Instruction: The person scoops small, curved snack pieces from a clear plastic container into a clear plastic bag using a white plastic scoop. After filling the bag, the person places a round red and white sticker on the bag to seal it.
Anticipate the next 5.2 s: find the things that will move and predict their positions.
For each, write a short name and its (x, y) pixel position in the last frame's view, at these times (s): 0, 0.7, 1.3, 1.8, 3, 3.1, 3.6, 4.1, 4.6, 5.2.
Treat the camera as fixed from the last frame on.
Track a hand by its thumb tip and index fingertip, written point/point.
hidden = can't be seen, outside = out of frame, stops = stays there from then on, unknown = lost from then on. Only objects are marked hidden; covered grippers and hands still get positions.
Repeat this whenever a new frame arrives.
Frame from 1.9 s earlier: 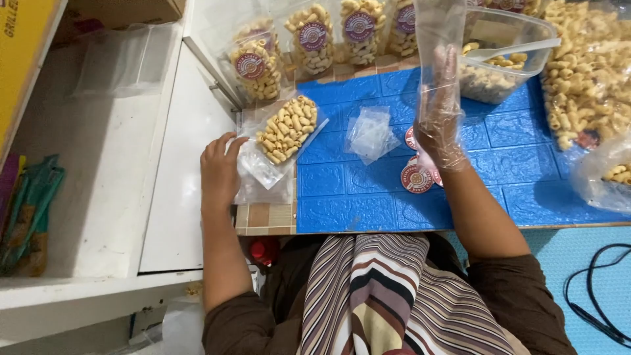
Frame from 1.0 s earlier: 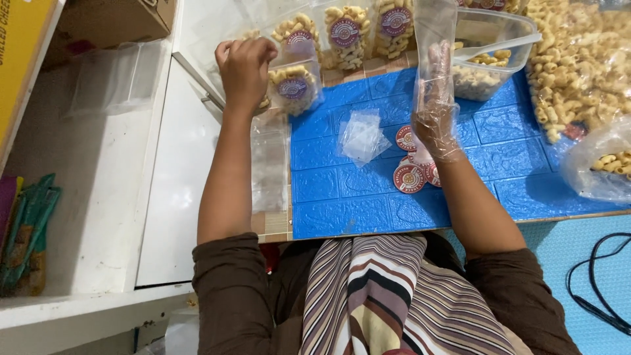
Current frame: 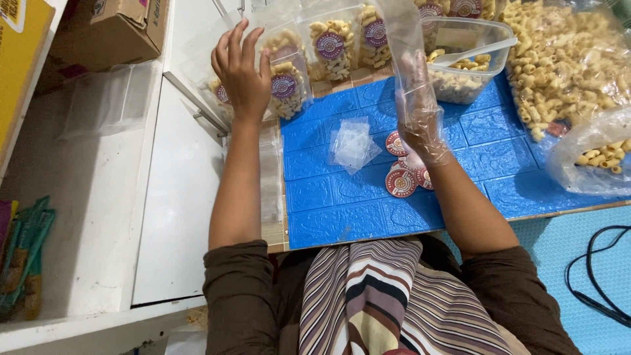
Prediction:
clear plastic zip bag: (406, 54) (319, 103) (323, 108) (334, 113) (358, 141) (361, 144) (375, 164) (364, 159) (331, 120) (325, 120)
clear plastic snack container: (465, 61) (465, 61) (465, 61) (465, 61) (465, 61) (465, 61) (465, 61) (465, 61) (455, 57) (409, 90)
left hand: (264, 49)/(261, 30) (298, 113)/(285, 83) (283, 120)/(284, 109) (296, 112)/(293, 117) (322, 126)/(321, 131) (321, 130)/(319, 135) (350, 191)/(367, 130) (343, 178)/(355, 134) (332, 152)/(319, 111) (327, 148)/(311, 105)
right hand: (404, 89)/(410, 59) (351, 134)/(334, 125) (360, 132)/(346, 128) (360, 129)/(354, 117) (350, 137)/(331, 118) (347, 143)/(332, 126) (342, 155)/(332, 135) (370, 158)/(344, 168) (422, 75)/(422, 64) (402, 94)/(403, 96)

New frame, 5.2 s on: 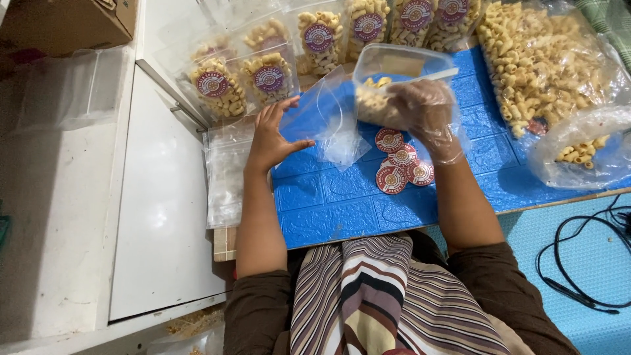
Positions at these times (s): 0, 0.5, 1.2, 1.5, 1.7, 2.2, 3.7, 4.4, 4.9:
clear plastic snack container: (399, 86) (387, 102) stops
white plastic spoon: (424, 80) (401, 99) (392, 76) (405, 78) (398, 83) (396, 93) (367, 74) (409, 76) (398, 86)
left hand: (316, 144)/(299, 99) (315, 145)/(295, 102) (311, 143)/(291, 103) (310, 142)/(291, 102) (310, 142)/(290, 103) (312, 143)/(292, 100) (314, 140)/(291, 96) (310, 137)/(284, 94) (312, 139)/(285, 94)
right hand: (391, 89)/(392, 91) (420, 90)/(428, 75) (410, 41)/(416, 55) (431, 45)/(431, 54) (423, 58)/(421, 61) (418, 77)/(407, 80) (406, 57)/(398, 61) (432, 40)/(425, 47) (413, 63)/(405, 70)

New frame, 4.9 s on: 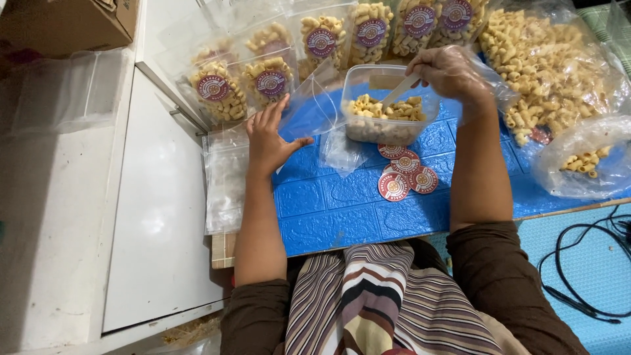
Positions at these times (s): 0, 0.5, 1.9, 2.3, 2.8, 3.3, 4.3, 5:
white plastic spoon: (399, 90) (393, 94) (400, 58) (390, 88) (398, 90) (403, 83) (419, 70) (399, 93)
right hand: (414, 67)/(407, 74) (415, 70)/(408, 73) (442, 32)/(431, 34) (407, 67)/(398, 73) (417, 66)/(411, 71) (434, 56)/(427, 59) (452, 33)/(442, 41) (414, 72)/(408, 76)

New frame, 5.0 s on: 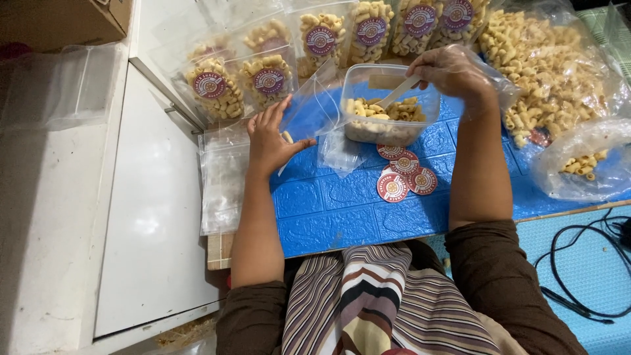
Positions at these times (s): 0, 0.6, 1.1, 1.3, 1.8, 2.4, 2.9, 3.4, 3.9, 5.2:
white plastic spoon: (398, 92) (401, 85) (393, 61) (369, 69) (410, 69) (394, 91) (403, 85) (404, 60) (368, 66) (385, 97)
right hand: (414, 71)/(408, 75) (435, 60)/(425, 62) (438, 40)/(430, 38) (407, 41)/(399, 46) (445, 34)/(437, 44) (409, 73)/(403, 77) (428, 62)/(421, 63) (446, 37)/(437, 36) (414, 39)/(404, 42) (395, 79)/(389, 84)

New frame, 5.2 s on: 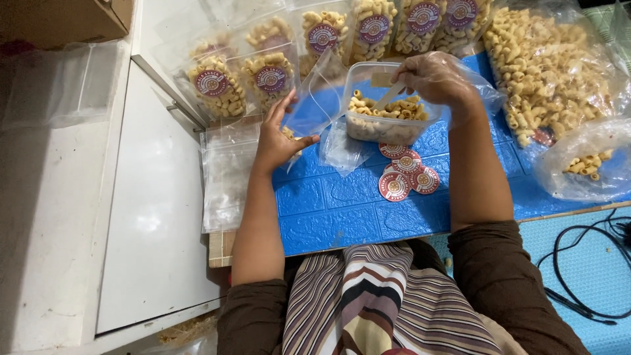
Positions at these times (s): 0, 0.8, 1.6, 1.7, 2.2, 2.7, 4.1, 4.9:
white plastic spoon: (389, 96) (409, 76) (380, 71) (377, 74) (413, 57) (399, 91) (412, 72) (400, 57)
right hand: (400, 77)/(394, 83) (445, 52)/(436, 53) (420, 43)/(411, 45) (415, 43)/(404, 47) (463, 27)/(450, 29) (424, 63)/(415, 66) (456, 46)/(449, 47) (458, 32)/(441, 32)

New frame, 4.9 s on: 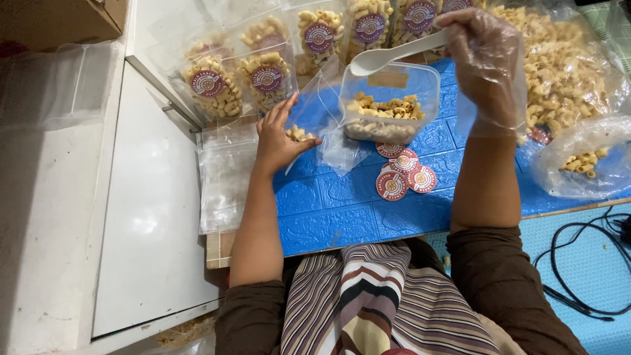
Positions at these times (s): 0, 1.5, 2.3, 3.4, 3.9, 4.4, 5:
white plastic spoon: (396, 53) (402, 80) (372, 68) (433, 78) (412, 94) (397, 93) (400, 87)
right hand: (454, 27)/(437, 28) (435, 58)/(427, 58) (411, 42)/(399, 46) (475, 36)/(454, 38) (420, 69)/(415, 71) (413, 69)/(407, 71) (435, 55)/(427, 54)

